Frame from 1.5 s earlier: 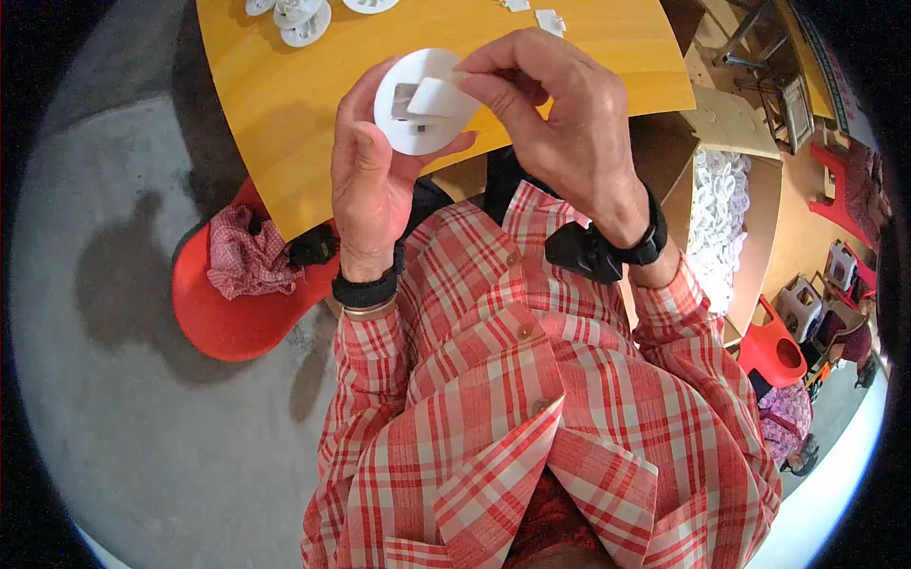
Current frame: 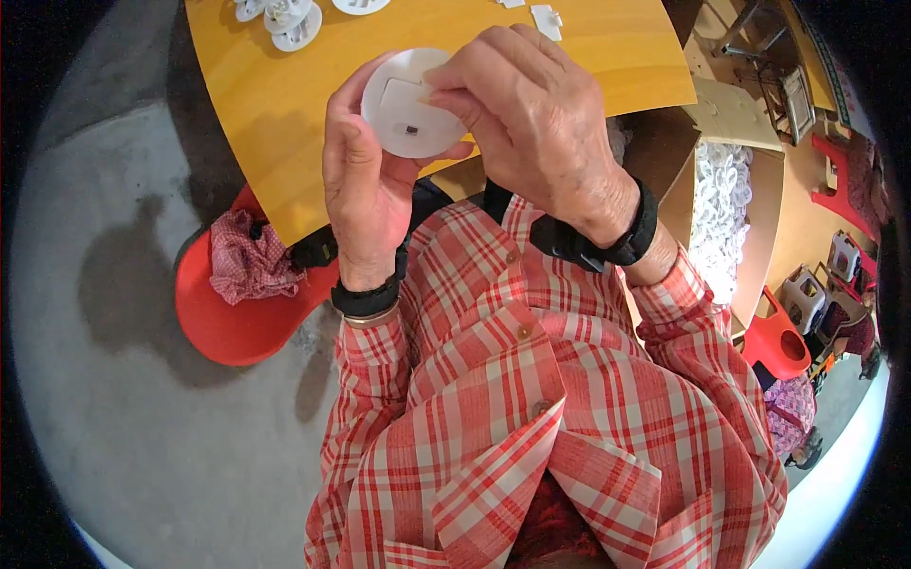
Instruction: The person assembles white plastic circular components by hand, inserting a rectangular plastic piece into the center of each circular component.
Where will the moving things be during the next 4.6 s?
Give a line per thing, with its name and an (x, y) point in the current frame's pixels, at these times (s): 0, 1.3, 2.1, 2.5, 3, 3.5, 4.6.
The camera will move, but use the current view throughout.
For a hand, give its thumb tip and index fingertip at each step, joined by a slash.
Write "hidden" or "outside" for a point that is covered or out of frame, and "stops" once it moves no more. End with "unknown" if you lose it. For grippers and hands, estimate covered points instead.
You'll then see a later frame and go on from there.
white round plastic base: (416, 102) (441, 105) (432, 125) (466, 116) (695, 142) hidden hidden
white rectangular plastic cover: (413, 102) (436, 105) (432, 123) (466, 114) (695, 142) hidden hidden
white round plastic base: (360, 1) (360, 1) (360, 1) (360, 1) (360, 1) outside (370, 91)
left hand: (335, 123)/(378, 63) (443, 114)/(415, 75) (426, 105)/(415, 101) (468, 99)/(462, 99) (389, 11)/outside (378, 15)/outside (292, 86)/(376, 43)
right hand: (451, 99)/(453, 81) (441, 95)/(464, 86) (466, 132)/(475, 120) (494, 118)/(502, 115) (688, 148)/(683, 150) (628, 158)/(625, 160) (558, 62)/(546, 52)

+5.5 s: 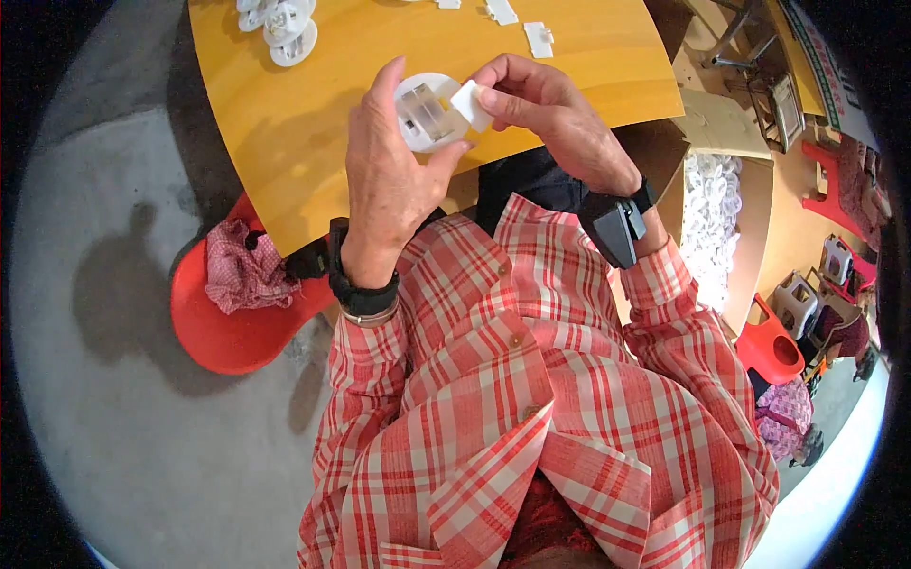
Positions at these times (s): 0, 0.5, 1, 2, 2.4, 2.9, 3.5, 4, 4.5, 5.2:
white rectangular plastic cover: (473, 105) (474, 109) (466, 111) (441, 107) stops
left hand: (460, 144)/(403, 65) (457, 146)/(397, 71) (382, 116)/(412, 87) (370, 116)/(415, 82) unknown
right hand: (481, 99)/(475, 100) (481, 101)/(480, 104) (477, 104)/(488, 92) (462, 95)/(478, 88) (460, 94)/(473, 87) (481, 91)/(469, 85) (461, 107)/(463, 89) (469, 104)/(472, 92) (468, 103)/(472, 91) (464, 100)/(468, 83)

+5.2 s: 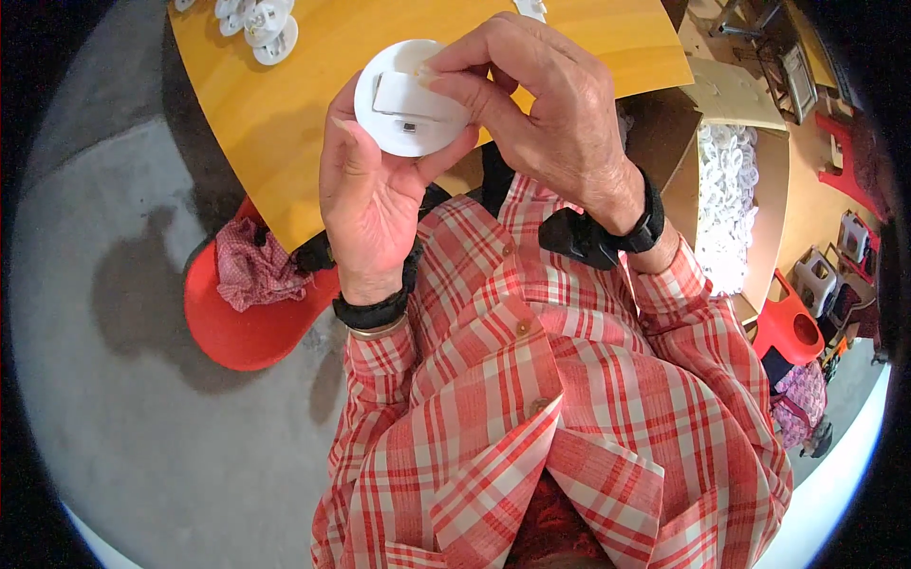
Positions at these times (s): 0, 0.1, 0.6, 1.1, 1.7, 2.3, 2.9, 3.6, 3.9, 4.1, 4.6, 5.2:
white round plastic base: (409, 98) (409, 98) (410, 97) (411, 100) (407, 113) (435, 117) (424, 117) (451, 119) (634, 70) (697, 116) (612, 142) hidden
white rectangular plastic cover: (411, 95) (412, 95) (409, 97) (410, 103) (409, 116) (430, 120) (424, 118) (451, 119) (634, 70) (697, 116) (612, 142) hidden
white round plastic base: (266, 18) (266, 18) (266, 18) (266, 18) (266, 18) (266, 18) (266, 18) (266, 18) (266, 18) (266, 18) (269, 13) (310, 55)
right hand: (442, 84)/(445, 66) (444, 59)/(450, 42) (444, 81)/(445, 64) (453, 110)/(456, 83) (439, 100)/(444, 78) (442, 91)/(456, 79) (471, 78)/(457, 85) (476, 122)/(478, 103) (654, 85)/(648, 75) (695, 130)/(692, 134) (621, 148)/(616, 150) (602, 44)/(602, 24)

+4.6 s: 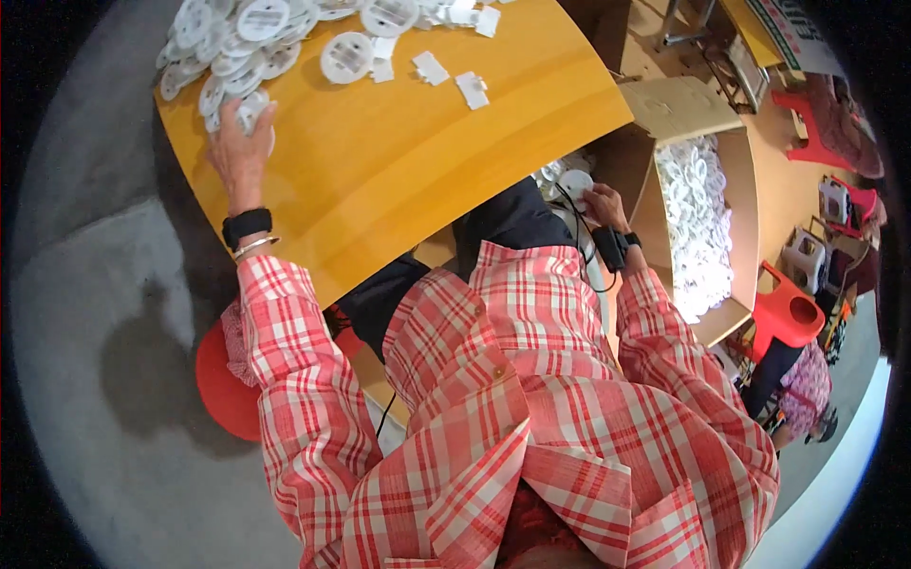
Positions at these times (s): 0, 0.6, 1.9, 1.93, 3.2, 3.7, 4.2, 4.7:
white round plastic base: (251, 112) (291, 164) (335, 213) (334, 216) (371, 184) (377, 177) (378, 191) (392, 191)
white rectangular plastic cover: (471, 90) (471, 90) (457, 165) (452, 163) (444, 157) (448, 156) (440, 162) (395, 189)
left hand: (270, 108)/(238, 101) (241, 172)/(278, 142) (289, 208)/(344, 161) (286, 211)/(343, 162) (300, 194)/(363, 157) (304, 193)/(370, 155) (305, 201)/(387, 165) (323, 186)/(407, 174)
right hand: (584, 189)/(581, 192) (538, 101)/(534, 82) (466, 169)/(456, 155) (463, 168)/(453, 155) (464, 154)/(454, 147) (469, 151)/(459, 147) (463, 153)/(451, 146) (424, 174)/(417, 159)

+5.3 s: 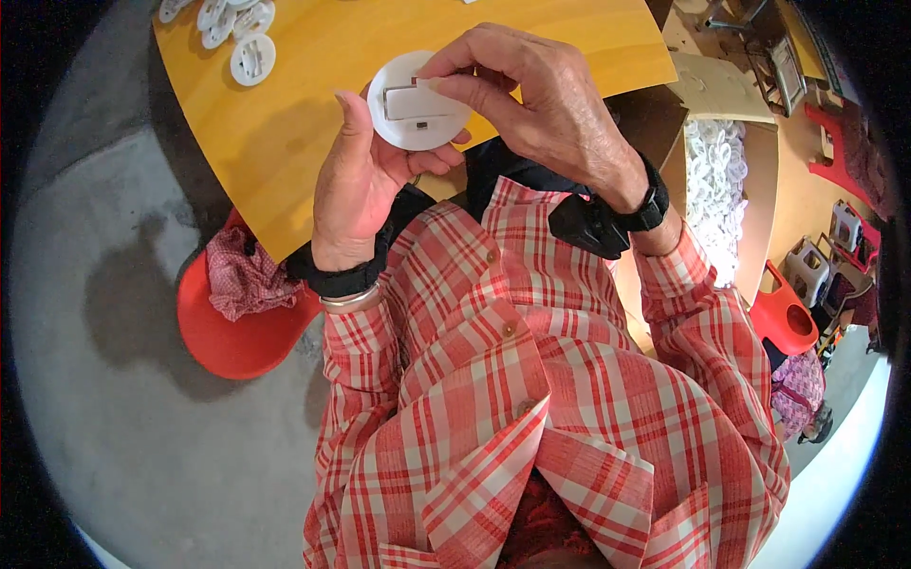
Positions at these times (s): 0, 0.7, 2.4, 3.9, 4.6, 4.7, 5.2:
white round plastic base: (419, 101) (415, 98) (401, 104) (393, 122) (416, 118) (420, 119) (422, 124)
white rectangular plastic cover: (417, 101) (415, 99) (404, 106) (396, 121) (415, 126) (418, 126) (422, 131)
left hand: (327, 94)/(427, 84) (321, 92)/(428, 85) (395, 90)/(414, 82) (336, 110)/(394, 94) (330, 147)/(403, 85) (340, 150)/(407, 86) (342, 154)/(409, 89)
right hand: (451, 86)/(444, 73) (447, 78)/(437, 65) (447, 101)/(439, 82) (436, 131)/(417, 93) (457, 114)/(469, 70) (457, 114)/(472, 75) (454, 113)/(467, 85)

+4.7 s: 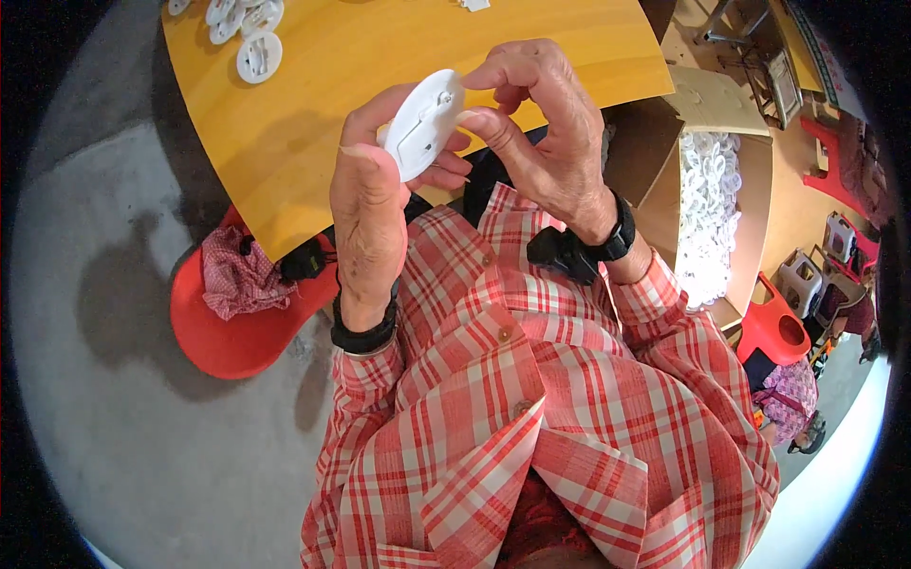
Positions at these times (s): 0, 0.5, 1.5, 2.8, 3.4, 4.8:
left hand: (346, 152)/(411, 93) (348, 156)/(413, 95) (460, 162)/(421, 103) (375, 114)/(409, 102) (428, 106)/(415, 104) (423, 107)/(416, 101)
right hand: (459, 122)/(475, 84) (456, 120)/(470, 94) (436, 126)/(461, 106) (445, 137)/(448, 101) (441, 165)/(447, 94) (455, 130)/(450, 88)

